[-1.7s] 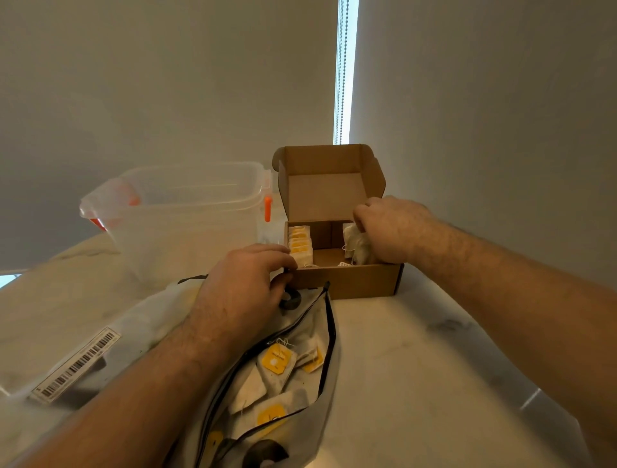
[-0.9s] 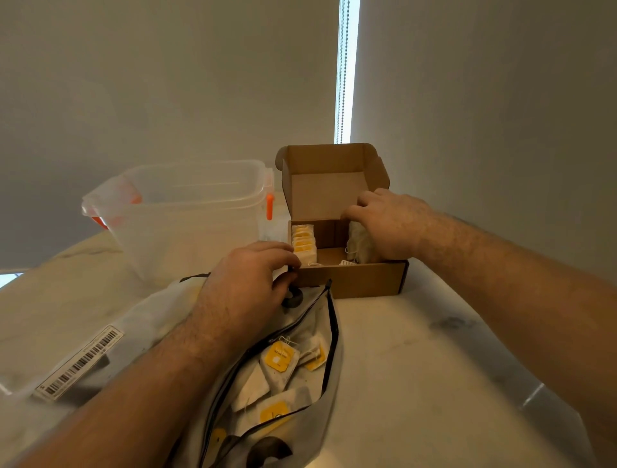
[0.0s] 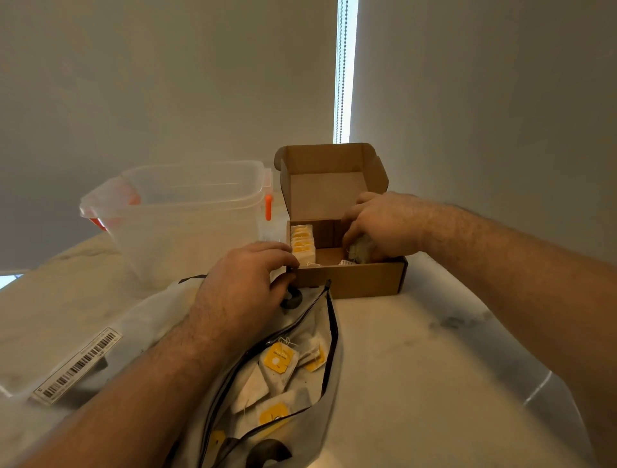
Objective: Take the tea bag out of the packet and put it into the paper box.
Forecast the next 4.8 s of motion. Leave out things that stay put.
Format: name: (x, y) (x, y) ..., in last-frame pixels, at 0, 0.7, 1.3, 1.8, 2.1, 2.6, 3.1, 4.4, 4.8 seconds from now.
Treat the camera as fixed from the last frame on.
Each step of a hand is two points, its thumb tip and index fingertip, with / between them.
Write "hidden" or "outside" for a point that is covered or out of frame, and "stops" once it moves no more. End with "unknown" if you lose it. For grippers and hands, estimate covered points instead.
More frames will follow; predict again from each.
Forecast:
tea bag with yellow tag: (278, 363) (278, 363) (283, 360) (280, 334) (290, 280) (315, 256) (326, 251) (321, 237) (320, 241)
left hand: (290, 270)/(300, 255) (293, 267)/(300, 251) (289, 380)/(301, 339) (287, 326)/(283, 315) (291, 281)/(288, 260) (316, 278)/(308, 259) (317, 264)/(307, 249) (295, 267)/(305, 255) (298, 324)/(310, 314)
right hand: (364, 258)/(337, 243) (361, 243)/(344, 213) (306, 313)/(299, 303) (293, 355)/(288, 330) (296, 305)/(283, 300) (324, 263)/(313, 263) (334, 240)/(332, 232) (319, 225)/(325, 216) (324, 242)/(316, 237)

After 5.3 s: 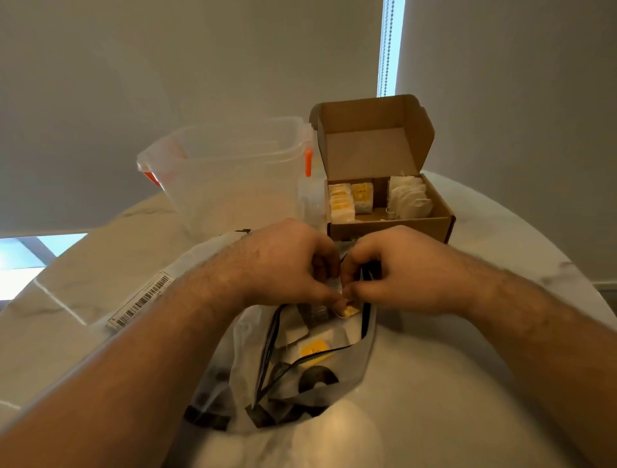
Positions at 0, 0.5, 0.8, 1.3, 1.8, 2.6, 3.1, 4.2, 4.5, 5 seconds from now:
translucent zip packet with black trim: (275, 347) (275, 347) (275, 347) (275, 347) (275, 347) (275, 347) (275, 347) (256, 322) (258, 323) (249, 327)
tea bag with yellow tag: (345, 305) (346, 229) (345, 225) (361, 191) (363, 197) (361, 199) (362, 207) (360, 197) stops
left hand: (351, 308)/(340, 276) (332, 221)/(332, 225) (344, 235)/(341, 223) (339, 219)/(339, 206) (334, 224)/(343, 208) (332, 225)/(342, 211) (334, 226)/(342, 211) (240, 295)/(241, 296) (235, 320)/(207, 329) (174, 330)/(197, 305)
right hand: (343, 288)/(338, 284) (341, 248)/(340, 232) (356, 220)/(348, 218) (369, 176)/(367, 168) (365, 187)/(361, 179) (353, 197)/(363, 185) (355, 208)/(358, 198) (311, 414)/(303, 392) (303, 289)/(284, 242) (288, 268)/(289, 274)

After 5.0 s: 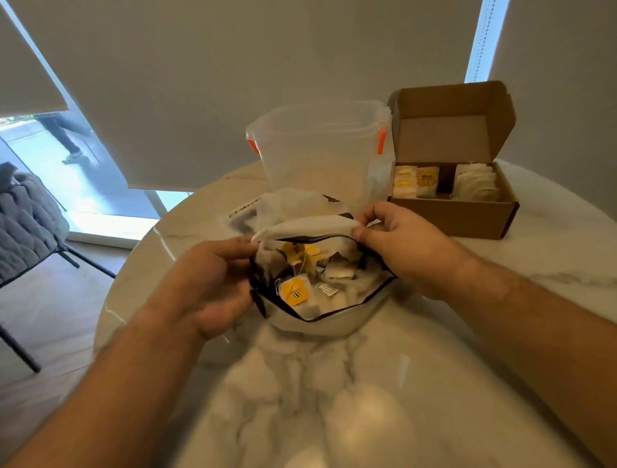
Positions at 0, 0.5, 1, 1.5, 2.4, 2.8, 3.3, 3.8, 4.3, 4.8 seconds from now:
translucent zip packet with black trim: (313, 265) (322, 268) (318, 270) (311, 262) (339, 275) stops
tea bag with yellow tag: hidden hidden (336, 279) (336, 279) (364, 250) (377, 202) (422, 159) (427, 180) (425, 184) (423, 185)
left hand: (263, 252)/(278, 241) (263, 251)/(281, 246) (271, 260)/(297, 253) (248, 246)/(257, 229) (330, 243)/(356, 227) (372, 215)/(369, 206) (399, 186)/(396, 175) (392, 198)/(401, 186) (385, 199)/(397, 190) (385, 198)/(396, 192)
right hand: (350, 226)/(350, 230) (357, 241)/(344, 234) (364, 219)/(349, 214) (389, 255)/(357, 243) (370, 243)/(368, 241) (387, 199)/(383, 193) (424, 155)/(426, 142) (427, 176)/(427, 170) (425, 170)/(432, 160) (417, 190)/(426, 179)

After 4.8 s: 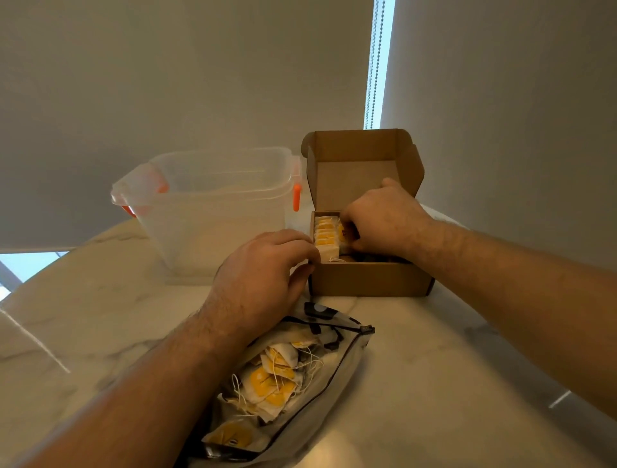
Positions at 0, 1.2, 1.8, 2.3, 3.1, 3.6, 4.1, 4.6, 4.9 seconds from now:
translucent zip packet with black trim: (280, 386) (250, 399) (279, 393) stops
tea bag with yellow tag: hidden hidden hidden hidden (311, 284) (327, 258) (365, 233) (347, 238) (346, 238)
plain white tea bag: hidden hidden (309, 326) (312, 321) (336, 332) (336, 332) (340, 330) (335, 329) (333, 330)
left hand: (311, 264)/(322, 255) (284, 306)/(286, 300) (308, 293)/(310, 286) (305, 300)/(302, 285) (304, 264)/(313, 239) (324, 260)/(318, 255) (336, 323)/(339, 298) (320, 308)/(333, 288) (330, 309)/(341, 292)
right hand: (340, 242)/(348, 229) (290, 386)/(290, 352) (323, 302)/(317, 296) (327, 293)/(323, 284) (330, 273)/(323, 235) (337, 241)/(333, 228) (364, 232)/(358, 220) (342, 231)/(344, 221) (340, 231)/(348, 218)

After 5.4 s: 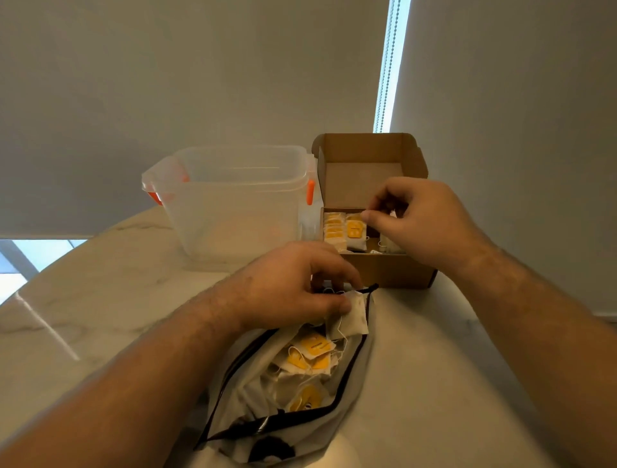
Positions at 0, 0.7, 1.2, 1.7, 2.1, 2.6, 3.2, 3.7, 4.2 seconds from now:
plain white tea bag: (349, 315) (359, 239) (420, 171) (426, 186) (400, 236) (400, 239) (395, 239) (399, 241) hidden
left hand: (352, 299)/(362, 285) (330, 233)/(344, 229) (329, 254)/(341, 230) (326, 256)/(344, 236) (325, 258)/(343, 237) (326, 258)/(344, 238) (326, 257)/(344, 236) (326, 259)/(344, 238) (306, 304)/(310, 280)
right hand: (363, 213)/(367, 209) (353, 251)/(350, 206) (402, 176)/(406, 162) (410, 192)/(417, 178) (397, 241)/(398, 230) (405, 233)/(395, 226) (392, 244)/(394, 231) (400, 241)/(398, 225) (334, 300)/(326, 293)

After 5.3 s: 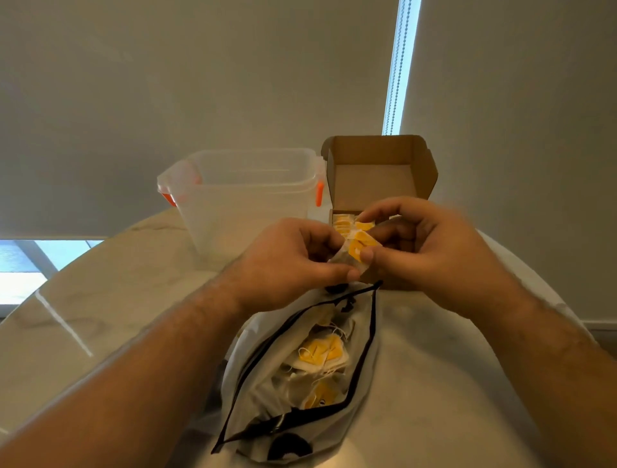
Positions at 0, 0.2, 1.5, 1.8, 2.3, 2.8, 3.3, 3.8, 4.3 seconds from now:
translucent zip packet with black trim: (299, 371) (299, 371) (299, 371) (299, 371) (299, 371) (283, 363) (295, 373) stops
tea bag with yellow tag: (355, 250) (370, 214) (362, 233) (366, 233) (364, 241) stops
tea bag with yellow tag: (330, 349) (330, 349) (330, 349) (330, 349) (330, 349) (338, 343) (356, 284) (381, 258) (375, 229)
tea bag with yellow tag: (311, 354) (311, 354) (311, 354) (311, 354) (311, 354) (319, 348) (326, 293) (323, 303) (321, 290)
left hand: (355, 273)/(354, 259) (350, 264)/(347, 239) (333, 256)/(343, 245) (337, 259)/(344, 246) (308, 311)/(312, 273) (282, 317)/(285, 308) (332, 296)/(330, 286) (322, 302)/(321, 293) (317, 291)/(317, 282)
right hand: (364, 255)/(361, 223) (377, 211)/(375, 192) (350, 246)/(358, 228) (356, 239)/(361, 221) (328, 335)/(325, 325) (334, 348)/(321, 330) (341, 295)/(331, 267) (384, 251)/(378, 228) (374, 223)/(367, 208)

